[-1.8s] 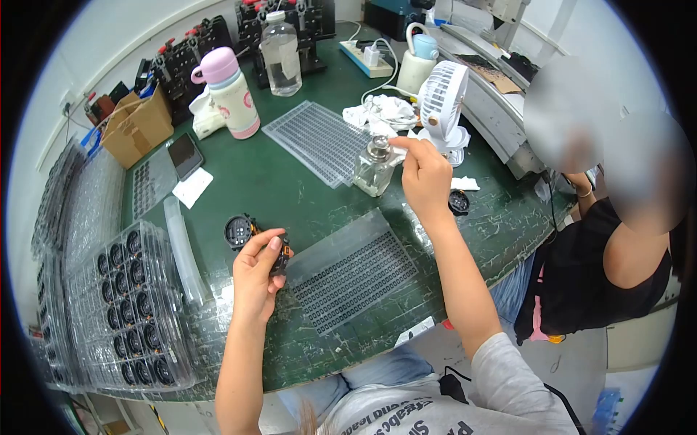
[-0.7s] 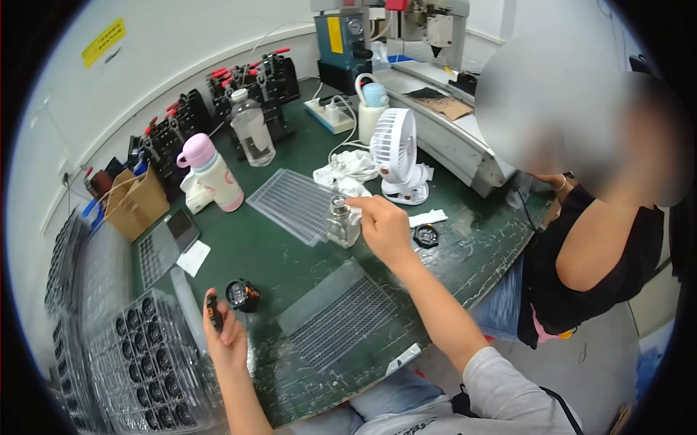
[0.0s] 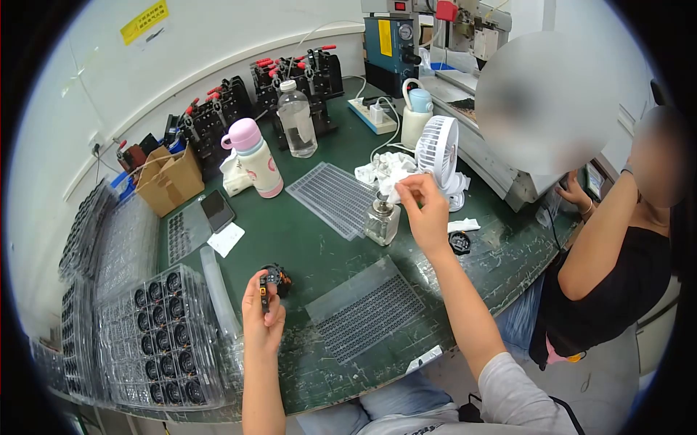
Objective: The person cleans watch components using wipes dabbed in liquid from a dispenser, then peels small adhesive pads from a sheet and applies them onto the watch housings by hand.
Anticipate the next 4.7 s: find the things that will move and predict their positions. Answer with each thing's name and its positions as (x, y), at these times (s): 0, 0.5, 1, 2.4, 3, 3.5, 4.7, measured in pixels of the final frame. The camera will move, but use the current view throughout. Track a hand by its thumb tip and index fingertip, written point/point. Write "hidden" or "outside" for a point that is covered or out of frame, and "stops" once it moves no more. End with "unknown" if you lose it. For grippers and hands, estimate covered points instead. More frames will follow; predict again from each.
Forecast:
black watch housing with orange button: (265, 294) (273, 294) (301, 301) (309, 306) (249, 284) (270, 276) (268, 273)
black watch housing with orange button: (460, 243) (460, 243) (460, 243) (460, 243) (460, 243) (460, 243) (331, 282)
white cleaning wipe: (392, 187) (384, 198) (388, 200) (317, 277) (313, 246) stops
left hand: (259, 285)/(263, 270) (266, 285)/(272, 271) (293, 286)/(303, 279) (301, 291)/(311, 283) (243, 273)/(240, 268) (254, 272)/(256, 267) (297, 285)/(286, 287)
right hand: (402, 187)/(405, 184) (389, 204)/(388, 196) (385, 209)/(384, 205) (327, 287)/(319, 279) (345, 273)/(326, 262) (382, 278)/(376, 254) (329, 282)/(334, 231)

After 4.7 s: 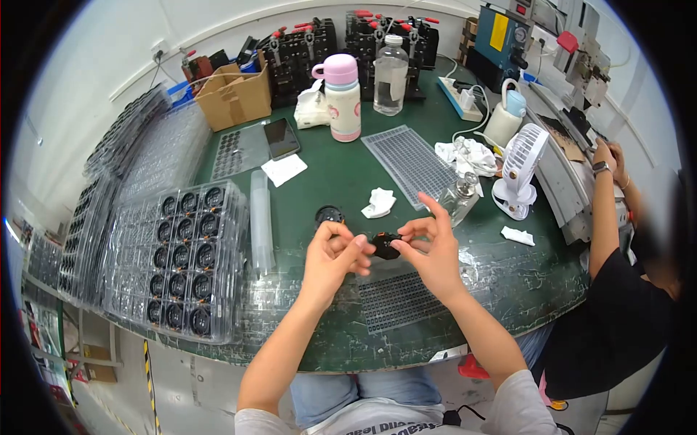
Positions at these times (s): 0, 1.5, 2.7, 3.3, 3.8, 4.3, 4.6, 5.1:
black watch housing with orange button: (386, 246) (337, 245) (366, 275) (363, 275) (361, 269) (369, 270) (373, 274) (374, 275)
left hand: (364, 238)/(350, 236) (338, 222)/(336, 223) (370, 245)/(367, 244) (369, 244)/(366, 244) (364, 239)/(361, 239) (365, 240)/(365, 242) (368, 244)/(368, 243) (371, 246)/(371, 244)
right hand: (396, 246)/(420, 195) (373, 285)/(375, 277) (380, 292)/(376, 283) (381, 291)/(377, 280) (379, 289)/(378, 277) (394, 255)/(393, 246) (396, 254)/(392, 248) (395, 260)/(391, 252)

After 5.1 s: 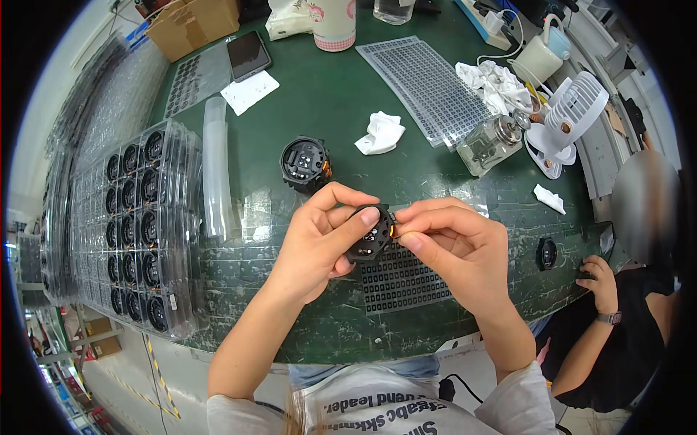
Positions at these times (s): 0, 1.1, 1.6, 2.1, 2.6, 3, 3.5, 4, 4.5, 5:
black watch housing with orange button: (370, 232) (374, 233) (372, 234) (372, 231) (369, 231) (345, 226) (354, 231) (381, 255) (381, 259) (378, 243)
left hand: (370, 210)/(370, 204) (373, 212)/(370, 205) (374, 211)/(369, 206) (374, 210)/(369, 204) (370, 210)/(365, 204) (348, 196)/(355, 190) (359, 215)/(358, 197) (383, 227)/(391, 216) (384, 227)/(395, 220) (383, 217)/(396, 210)

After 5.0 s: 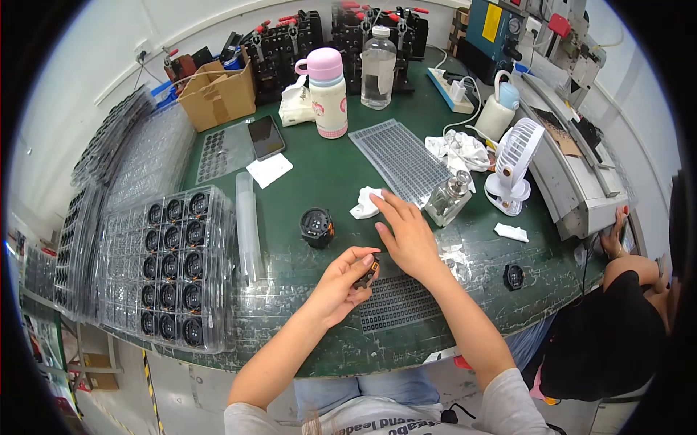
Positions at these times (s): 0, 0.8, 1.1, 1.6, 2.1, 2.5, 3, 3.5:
white cleaning wipe: (366, 203) (391, 244) (383, 244) (388, 260) (373, 260) (373, 267) (382, 269) (368, 281)
right hand: (384, 228)/(383, 207) (401, 244)/(394, 241) (392, 257)/(392, 245) (395, 262)/(384, 253) (383, 267)/(381, 256) (380, 272)/(374, 265) (388, 262)/(388, 253) (376, 281)/(372, 273)

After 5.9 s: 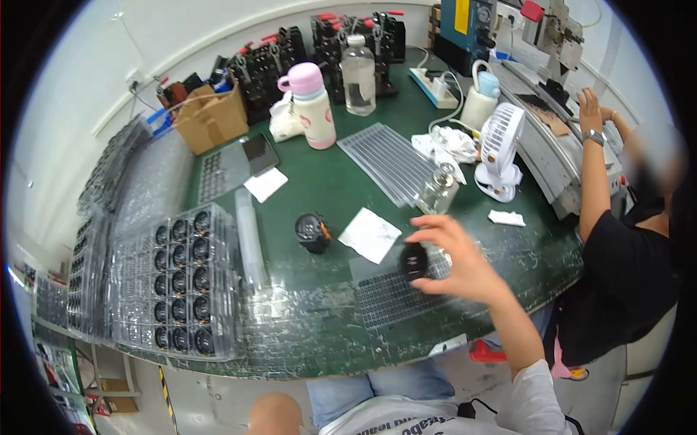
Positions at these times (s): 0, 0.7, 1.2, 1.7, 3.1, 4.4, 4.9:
black watch housing with orange button: hidden (326, 239) (335, 243) (342, 247) (358, 267) stops

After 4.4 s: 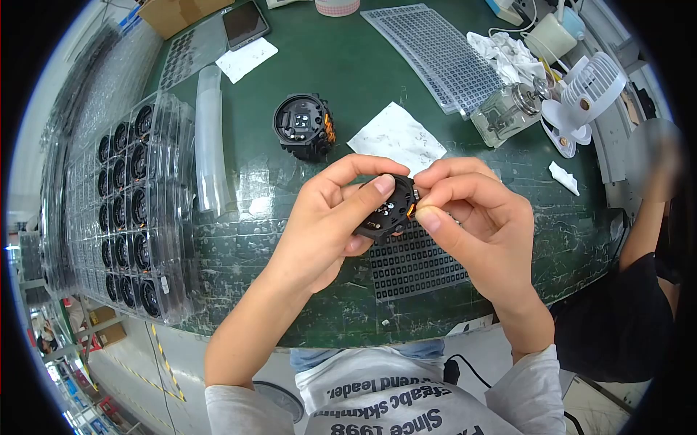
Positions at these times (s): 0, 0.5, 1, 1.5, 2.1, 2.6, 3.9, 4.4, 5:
black watch housing with orange button: (387, 206) (382, 206) (385, 202) (383, 209) (371, 202) (354, 215) (291, 120) stops
white cleaning wipe: (396, 139) (396, 139) (396, 139) (396, 139) (425, 162) (395, 205) (425, 121) stops
left hand: (388, 178)/(401, 172) (387, 176)/(400, 171) (388, 174)/(404, 162) (397, 179)/(404, 162) (384, 171)/(398, 163) (382, 191)/(398, 169) (180, 118)/(201, 101) (242, 154)/(241, 152) (390, 233)/(385, 218)
right hand: (426, 218)/(422, 201) (421, 219)/(421, 203) (420, 238)/(450, 215) (448, 225)/(455, 174) (463, 172)/(473, 153) (421, 230)/(428, 214) (452, 155)/(450, 138) (453, 165)/(452, 141) (448, 170)/(445, 135)

